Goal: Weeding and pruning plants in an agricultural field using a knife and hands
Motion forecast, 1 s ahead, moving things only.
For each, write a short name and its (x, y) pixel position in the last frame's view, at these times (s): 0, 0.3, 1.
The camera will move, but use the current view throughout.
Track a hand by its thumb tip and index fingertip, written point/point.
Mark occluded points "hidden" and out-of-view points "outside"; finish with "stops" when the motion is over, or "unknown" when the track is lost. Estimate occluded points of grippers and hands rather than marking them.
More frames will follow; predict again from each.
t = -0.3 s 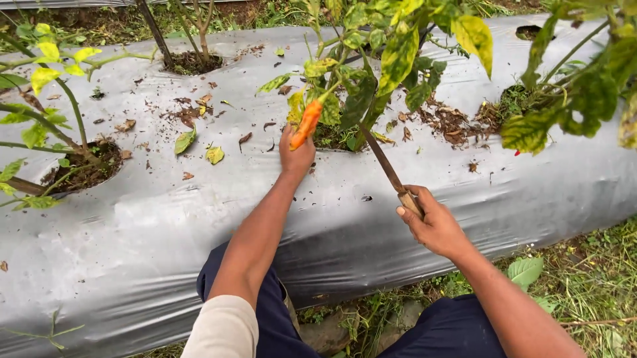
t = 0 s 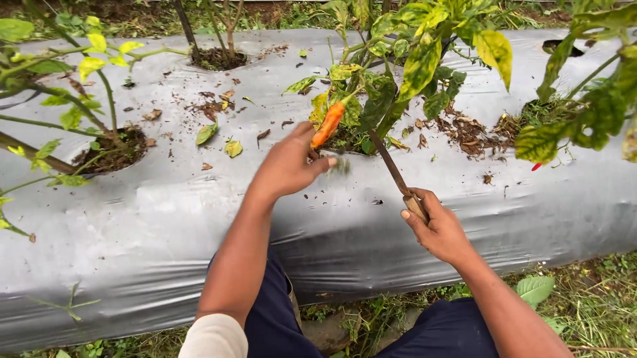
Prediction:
knife with wooden handle: (398, 180) (390, 189) (383, 199)
orange chili pepper: (328, 123) (336, 136) (331, 185)
small clump of green weeds: (340, 166) (345, 208) (345, 208)
left hand: (322, 159)/(324, 132) (300, 108)/(354, 141) (339, 167)/(352, 160)
right hand: (406, 213)/(407, 194) (395, 216)/(397, 198) (391, 226)/(393, 206)

